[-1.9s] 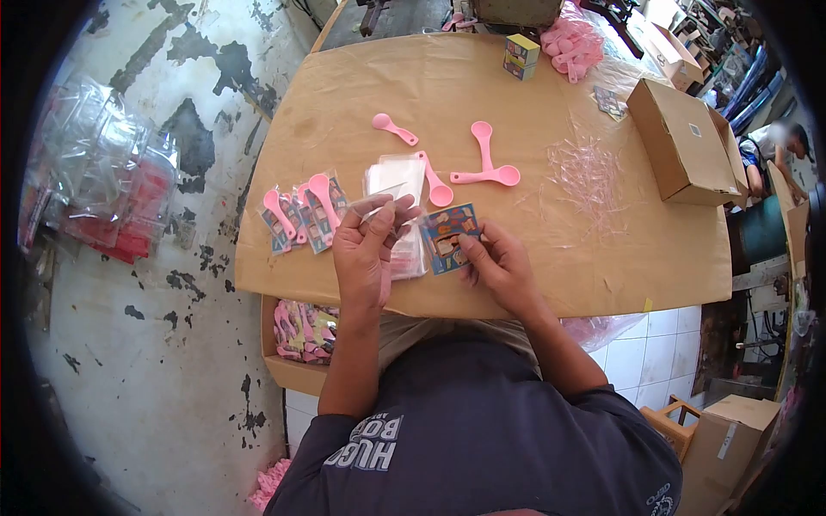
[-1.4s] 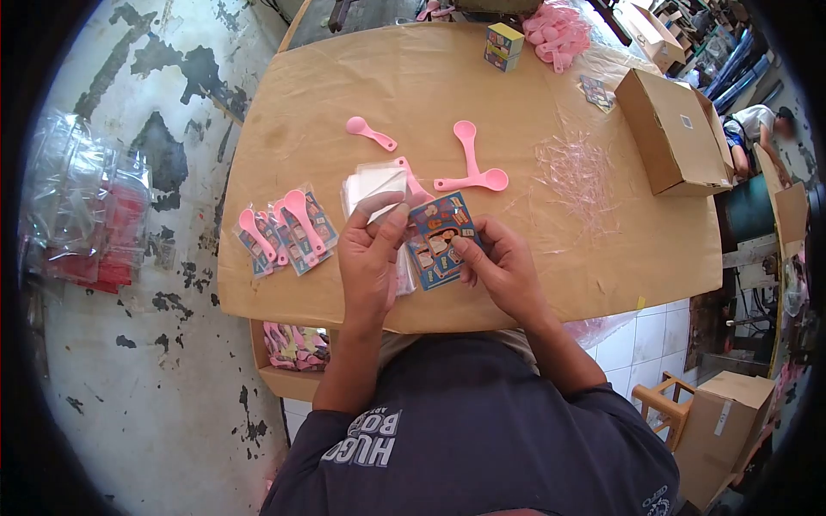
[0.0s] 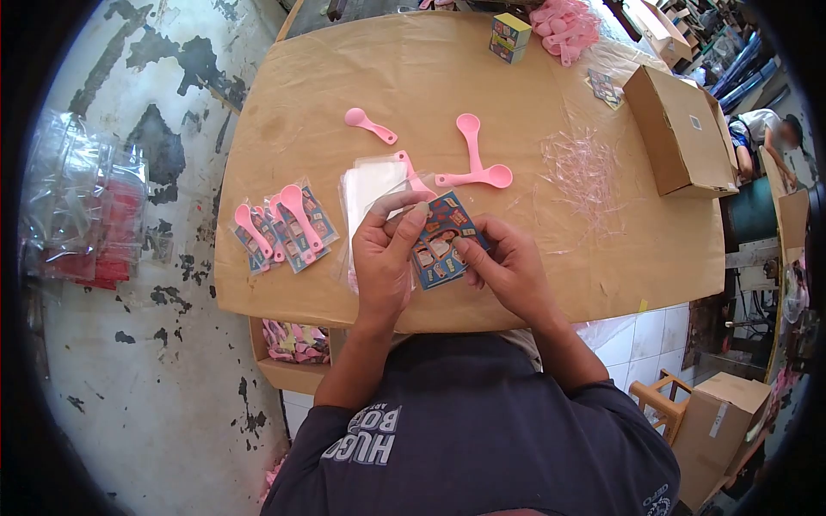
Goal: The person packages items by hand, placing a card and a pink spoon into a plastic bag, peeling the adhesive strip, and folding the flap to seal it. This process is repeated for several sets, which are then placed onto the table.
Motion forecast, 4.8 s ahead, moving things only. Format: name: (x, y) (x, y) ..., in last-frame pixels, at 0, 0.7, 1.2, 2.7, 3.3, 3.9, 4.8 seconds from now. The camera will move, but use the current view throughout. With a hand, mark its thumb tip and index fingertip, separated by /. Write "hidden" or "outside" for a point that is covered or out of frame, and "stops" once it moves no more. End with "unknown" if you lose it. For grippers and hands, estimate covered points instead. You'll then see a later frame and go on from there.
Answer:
blue illustrated card: (439, 224) (431, 214) (418, 244) (298, 260) (297, 235) (384, 248) (423, 264)
clear plastic bag: (405, 210) (431, 212) (429, 245) (309, 264) (312, 238) (394, 255) (431, 292)
pink plastic spoon: (478, 177) (478, 177) (478, 177) hidden (449, 239) (385, 237) (416, 250)
left hand: (415, 209)/(420, 191) (436, 228)/(435, 204) (410, 226)/(391, 169) (279, 240)/(290, 216) (266, 226)/(279, 193) (346, 225)/(377, 193) (396, 228)/(440, 210)
right hand: (458, 240)/(454, 238) (463, 225)/(469, 224) (447, 243)/(440, 236) (449, 181)/(431, 162) (490, 241)/(497, 234) (428, 277)/(444, 249) (436, 273)/(414, 265)

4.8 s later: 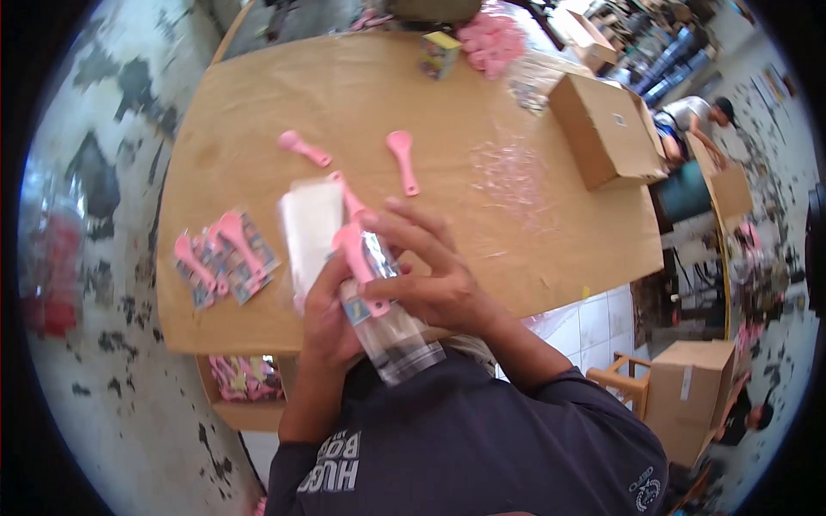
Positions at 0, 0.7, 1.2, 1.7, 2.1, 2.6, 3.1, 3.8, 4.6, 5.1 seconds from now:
blue illustrated card: (370, 279) (372, 284) (378, 294) (392, 296) (377, 281) (371, 282) (390, 293) (397, 285) (356, 281) (239, 240)
clear plastic bag: (382, 304) (372, 275) (375, 284) (392, 289) (377, 277) (372, 281) (393, 290) (397, 283) (355, 279) (238, 236)
pink plastic spoon: (361, 266) (368, 253) (380, 270) (395, 271) (371, 257) (368, 260) (381, 262) (391, 268) (348, 264) (236, 231)
left hand: (340, 246)/(380, 225) (365, 259)/(359, 226) (379, 277)/(362, 225) (390, 280)/(379, 240) (365, 261)/(364, 243) (348, 268)/(354, 248) (353, 279)/(359, 271) (388, 291)/(381, 252) (342, 287)/(338, 257) (225, 267)/(221, 236)
right hand: (385, 286)/(364, 279) (398, 252)/(413, 212) (388, 235)/(376, 216) (483, 177)/(488, 174) (424, 246)/(413, 236) (387, 256)/(379, 245) (410, 254)/(399, 255) (409, 267)/(406, 227) (377, 288)/(378, 244) (400, 260)/(406, 241)

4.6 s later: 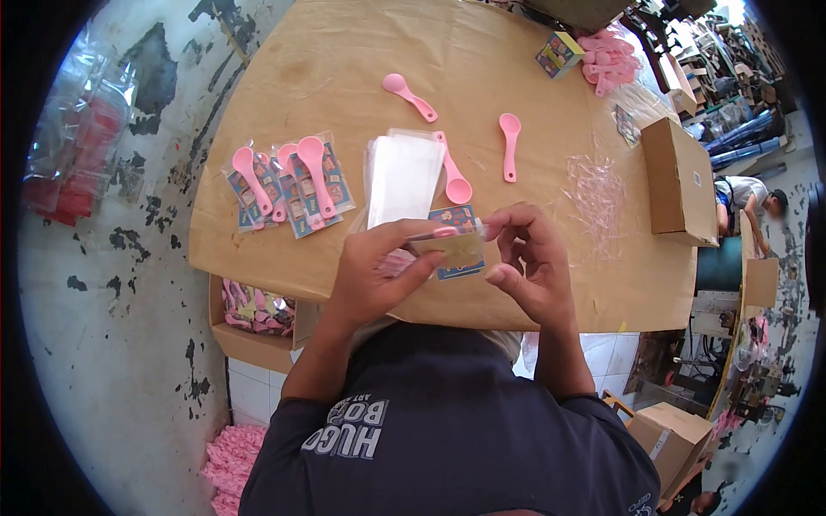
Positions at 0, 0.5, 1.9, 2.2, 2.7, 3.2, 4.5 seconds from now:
blue illustrated card: (448, 253) (329, 170) (308, 149) stops
clear plastic bag: (448, 250) (329, 166) (308, 146) stops
pink plastic spoon: (445, 232) (326, 159) (299, 140) stops
blue illustrated card: (456, 232) (456, 232) (474, 239) (478, 227) (491, 218) (412, 248) (484, 223)
clear plastic bag: hidden (403, 205) (414, 197) (405, 190) (395, 201) (311, 205) (442, 179)
left hand: (437, 255)/(442, 223) (307, 195)/(320, 160) (384, 197)/(364, 204) (362, 192)/(357, 192) (366, 201)/(361, 198) (292, 200)/(293, 192) (428, 198)/(428, 171)
right hand: (477, 268)/(489, 223) (496, 245)/(506, 227) (479, 246)/(496, 233) (499, 228)/(501, 226) (501, 224)/(496, 229) (434, 246)/(433, 230) (494, 240)/(484, 231)

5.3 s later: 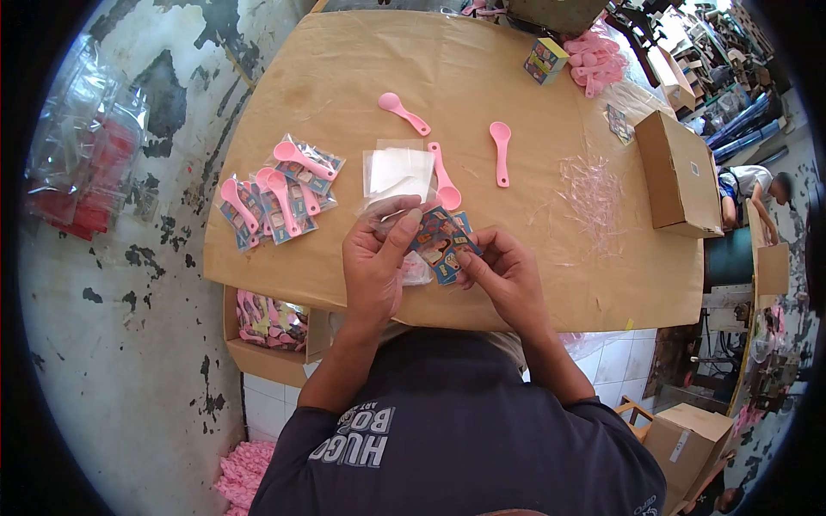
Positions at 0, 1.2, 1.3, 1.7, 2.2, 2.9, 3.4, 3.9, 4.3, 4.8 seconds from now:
blue illustrated card: (441, 236) (459, 239) (457, 240) (443, 224) (441, 221) (434, 250) (421, 239) (332, 227) (317, 239) (341, 249)
clear plastic bag: (399, 193) (408, 193) (406, 194) (439, 220) (447, 225) (444, 255) (431, 247) (345, 234) (332, 246) (354, 258)
left hand: (407, 215)/(411, 193) (421, 206)/(425, 187) (421, 209)/(423, 190) (442, 229)/(439, 206) (457, 238)/(450, 209) (425, 217)/(414, 158) (437, 225)/(439, 180) (319, 194)/(333, 171) (304, 212)/(319, 186) (333, 227)/(344, 198)
right hand: (463, 252)/(461, 245) (482, 249)/(481, 246) (480, 250)/(479, 248) (474, 240)/(472, 237) (470, 244)/(471, 248) (456, 261)/(459, 264) (451, 256)/(468, 244) (480, 273)/(473, 258) (547, 159)/(563, 142) (501, 174)/(514, 158)

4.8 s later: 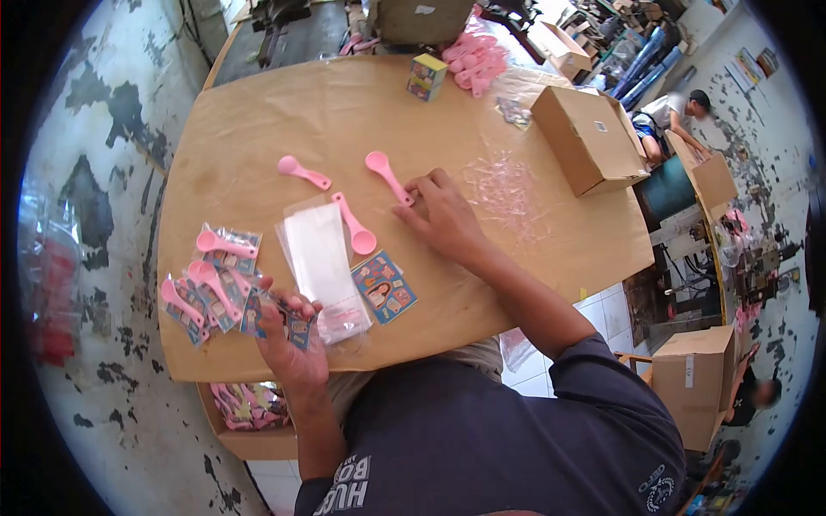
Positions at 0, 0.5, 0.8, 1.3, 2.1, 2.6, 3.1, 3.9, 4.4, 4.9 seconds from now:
blue illustrated card: (277, 321) (298, 331) (300, 343) (306, 352) (314, 388) (280, 351) (253, 317) (308, 309) (345, 317) (367, 330)
clear plastic bag: (292, 326) (316, 338) (318, 349) (326, 357) (334, 391) (296, 353) (270, 320) (335, 316) (359, 330) (388, 351)
pink plastic spoon: (388, 177) (388, 184) (392, 185) (396, 181) (397, 181) (398, 182) (400, 172) (346, 312) (339, 305) (362, 318)
left hand: (263, 304)/(266, 273) (285, 316)/(288, 286) (285, 328)/(287, 294) (290, 338)/(290, 302) (296, 376)/(293, 341) (261, 334)/(266, 294) (217, 298)/(224, 262) (273, 298)/(288, 255) (322, 293)/(339, 260) (342, 297)/(382, 265)
right hand: (405, 203)/(414, 183) (415, 194)/(420, 182) (418, 198)/(424, 190) (420, 193)/(424, 187) (423, 193)/(425, 186) (424, 192)/(424, 184) (429, 186)/(429, 170) (395, 329)/(391, 311) (394, 329)/(405, 302) (397, 328)/(374, 329)

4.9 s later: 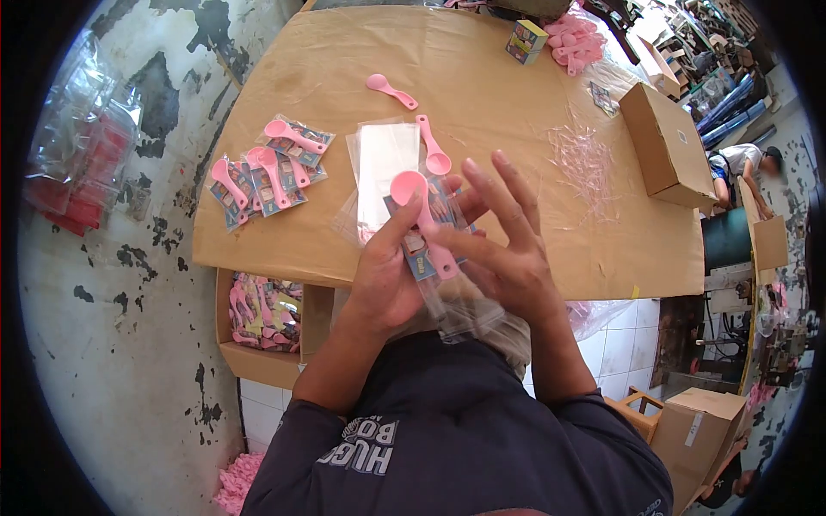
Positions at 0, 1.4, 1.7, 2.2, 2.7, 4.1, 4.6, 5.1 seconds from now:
blue illustrated card: (426, 232) (443, 266) (451, 264) (442, 254) (451, 254) (451, 246) (301, 162) (301, 162)
clear plastic bag: (441, 262) (446, 255) (454, 257) (443, 250) (452, 252) (451, 242) (301, 159) (301, 159)
pink plastic spoon: (423, 222) (455, 237) (469, 241) (442, 222) (452, 222) (445, 223) (298, 153) (298, 153)
left hand: (412, 186)/(460, 173) (455, 238)/(454, 186) (466, 246)/(468, 196) (440, 222)/(441, 205) (434, 223)/(438, 204) (436, 256)/(438, 216) (260, 195)/(275, 161) (374, 182)/(349, 196)
right hand: (458, 241)/(437, 226) (481, 196)/(481, 174) (502, 194)/(505, 180) (558, 199)/(559, 192) (484, 220)/(477, 210) (467, 236)/(484, 192) (506, 214)/(509, 202) (444, 224)/(480, 207)

